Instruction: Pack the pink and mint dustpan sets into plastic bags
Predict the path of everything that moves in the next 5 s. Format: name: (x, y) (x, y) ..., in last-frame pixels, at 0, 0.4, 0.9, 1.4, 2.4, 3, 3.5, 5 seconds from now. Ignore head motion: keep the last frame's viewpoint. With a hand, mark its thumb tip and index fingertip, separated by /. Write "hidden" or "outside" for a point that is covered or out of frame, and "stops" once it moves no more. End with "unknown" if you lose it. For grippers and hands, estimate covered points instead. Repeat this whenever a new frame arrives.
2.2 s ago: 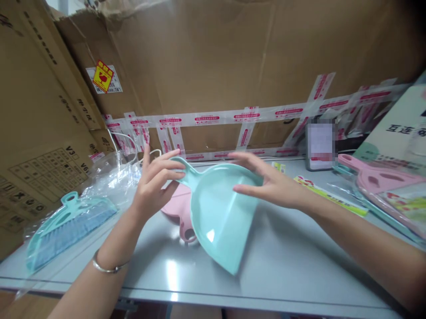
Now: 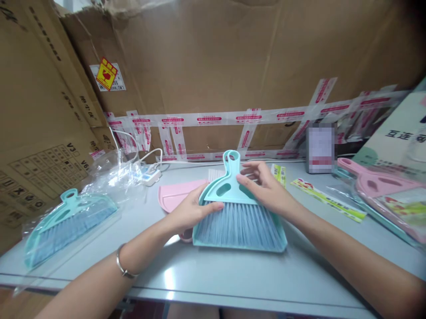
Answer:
mint dustpan: (238, 211) (241, 221) (232, 204) (230, 202) (226, 200) (230, 182) (229, 188) (232, 178)
mint brush with blue bristles: (236, 202) (240, 210) (228, 194) (227, 193) (224, 189) (225, 176) (224, 182) (227, 174)
yellow-green label card: (329, 198) (329, 198) (327, 199) (327, 196) (224, 216) (242, 187) (245, 192) (241, 189)
clear plastic bag: (118, 177) (118, 177) (118, 177) (118, 177) (118, 177) (118, 177) hidden (222, 162)
left hand: (226, 204)/(223, 186) (229, 210)/(229, 192) (218, 196)/(217, 184) (218, 195)/(216, 183) (223, 204)/(218, 188) (210, 182)/(204, 172) unknown
right hand: (237, 175)/(241, 171) (231, 178)/(236, 188) (306, 186)/(319, 181) (302, 182)/(307, 177) (224, 210)/(225, 203) (233, 182)/(230, 176) (234, 188)/(231, 177) (236, 186)/(232, 181)

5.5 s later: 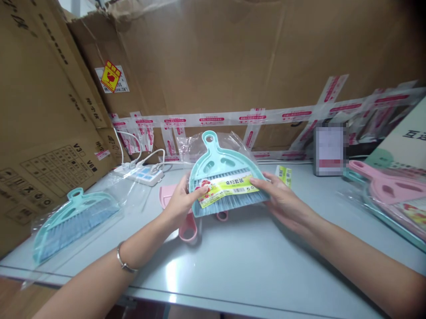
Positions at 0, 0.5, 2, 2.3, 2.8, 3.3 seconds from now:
mint dustpan: (225, 175) (224, 189) (224, 165) stops
mint brush with blue bristles: (221, 170) (220, 180) (221, 158) (221, 160) (223, 159) (224, 158)
yellow-green label card: (228, 187) (224, 188) (224, 168) (224, 169) (229, 170) (228, 172)
clear plastic bag: (218, 163) (221, 178) (226, 172) (228, 172) (229, 168) (226, 167)
left hand: (211, 187)/(203, 171) (209, 189)/(206, 184) (209, 189)/(203, 176) (208, 186)/(203, 178) (207, 181)/(206, 185) (206, 182)/(192, 165)
right hand: (250, 179)/(249, 173) (242, 188)/(234, 180) (248, 179)/(248, 187) (252, 190)/(253, 160) (251, 179)/(248, 184) (249, 180)/(258, 161)

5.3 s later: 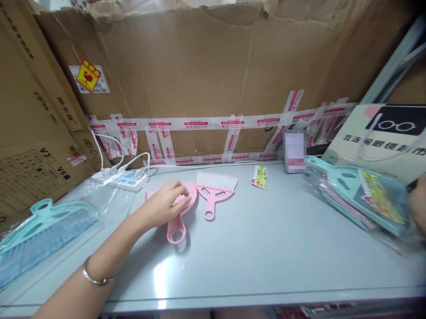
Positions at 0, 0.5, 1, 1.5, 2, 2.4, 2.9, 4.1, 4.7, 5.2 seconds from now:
pink dustpan: (176, 202) (185, 193) (188, 199) (214, 185) (191, 178) (171, 163) (201, 199) (220, 213) (220, 212) (208, 201)
pink brush with white bristles: (214, 191) (214, 191) (214, 191) (214, 191) (217, 203) (233, 181) (224, 195) (218, 205) (218, 205) (207, 195)
left hand: (190, 197)/(188, 202) (164, 215)/(172, 208) (155, 171)/(162, 176) (184, 178)/(187, 169) (169, 172)/(172, 167) (152, 166)/(154, 160) (199, 184)/(203, 182) (209, 200)/(209, 191) (209, 200)/(208, 190) (198, 191)/(197, 183)

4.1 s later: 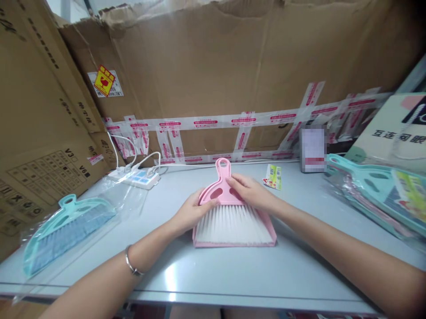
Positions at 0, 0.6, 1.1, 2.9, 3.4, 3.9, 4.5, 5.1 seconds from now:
pink dustpan: (232, 213) (231, 211) (219, 200) (225, 182) (228, 184) (229, 184) (230, 187) (226, 203)
pink brush with white bristles: (229, 204) (229, 204) (217, 193) (221, 177) (226, 179) (229, 179) (230, 181) (223, 199)
yellow-green label card: (272, 176) (272, 176) (275, 173) (236, 185) (241, 186) (243, 186) (249, 185) (239, 200)
clear plastic bag: (122, 192) (122, 192) (122, 192) (122, 192) (115, 194) (129, 187) (161, 171) (183, 201)
left hand: (220, 199)/(220, 190) (220, 199)/(219, 189) (209, 190)/(207, 181) (157, 174)/(156, 177) (129, 197)/(124, 195) unknown
right hand: (225, 178)/(232, 189) (243, 171)/(240, 177) (273, 184)/(277, 186) (235, 184)/(235, 180) (237, 184)/(236, 179) (238, 184)/(237, 179) (242, 182)/(238, 179) (232, 196)/(231, 196)

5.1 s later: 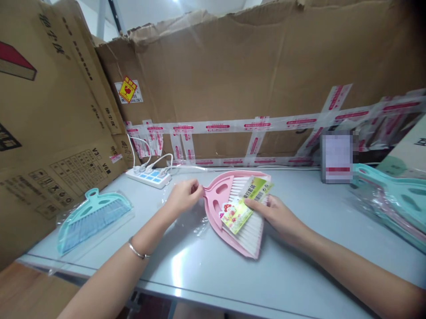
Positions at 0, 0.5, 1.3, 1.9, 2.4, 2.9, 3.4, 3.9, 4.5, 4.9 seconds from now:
pink dustpan: (234, 207) (224, 219) (242, 183) (230, 182) (230, 185) (229, 179) (232, 176) (229, 160) (232, 174) (222, 183)
pink brush with white bristles: (230, 202) (220, 215) (237, 178) (226, 176) (226, 178) (227, 174) (229, 171) (229, 158) (231, 170) (219, 178)
yellow-green label card: (246, 205) (236, 222) (251, 192) (233, 186) (232, 188) (231, 183) (232, 179) (230, 179) (233, 188) (227, 197)
clear plastic bag: (192, 200) (216, 209) (237, 173) (227, 171) (229, 177) (231, 183) (233, 183) (231, 164) (232, 177) (229, 195)
left hand: (199, 186)/(197, 195) (234, 210)/(228, 215) (236, 201)/(228, 184) (218, 190)/(216, 184) (218, 190)/(217, 187) (222, 196)/(218, 185) (219, 190)/(214, 182) (210, 186)/(210, 188) (215, 186)/(203, 169) (213, 183)/(211, 180)
right hand: (241, 200)/(239, 201) (229, 215)/(225, 209) (246, 192)/(248, 185) (254, 184)/(265, 193) (251, 195)/(245, 190) (247, 191)/(250, 195) (248, 191)/(252, 194) (251, 193)/(247, 186) (250, 190)/(255, 183) (253, 192)/(255, 177)

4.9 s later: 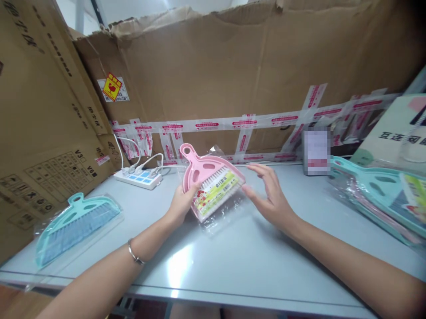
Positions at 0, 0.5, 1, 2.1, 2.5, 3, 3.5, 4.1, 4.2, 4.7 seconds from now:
pink dustpan: (212, 181) (220, 187) (227, 187) (219, 196) (232, 214) (227, 233) (189, 194) (187, 192) (187, 192) (188, 187)
pink brush with white bristles: (209, 176) (216, 182) (220, 183) (218, 191) (228, 204) (228, 224) (228, 199) (227, 185) stops
yellow-green label card: (216, 193) (230, 203) (237, 196) (272, 170) stops
clear plastic bag: (218, 191) (221, 188) (108, 158) (132, 201) (132, 201) (132, 201) (132, 201) (128, 206) (110, 199) (117, 195)
left hand: (203, 181)/(202, 178) (193, 177)/(202, 174) (109, 156)/(68, 165) (196, 177)/(190, 164) (212, 195)/(198, 172) (215, 212)/(214, 190) (180, 206)/(183, 204) (132, 222)/(136, 221) (118, 210)/(124, 211) (195, 222)/(203, 207)
right hand: (242, 188)/(243, 173) (233, 189)/(236, 182) (240, 188)/(240, 180) (244, 175)/(245, 165) (224, 197)/(224, 191) (230, 209)/(227, 208) unknown

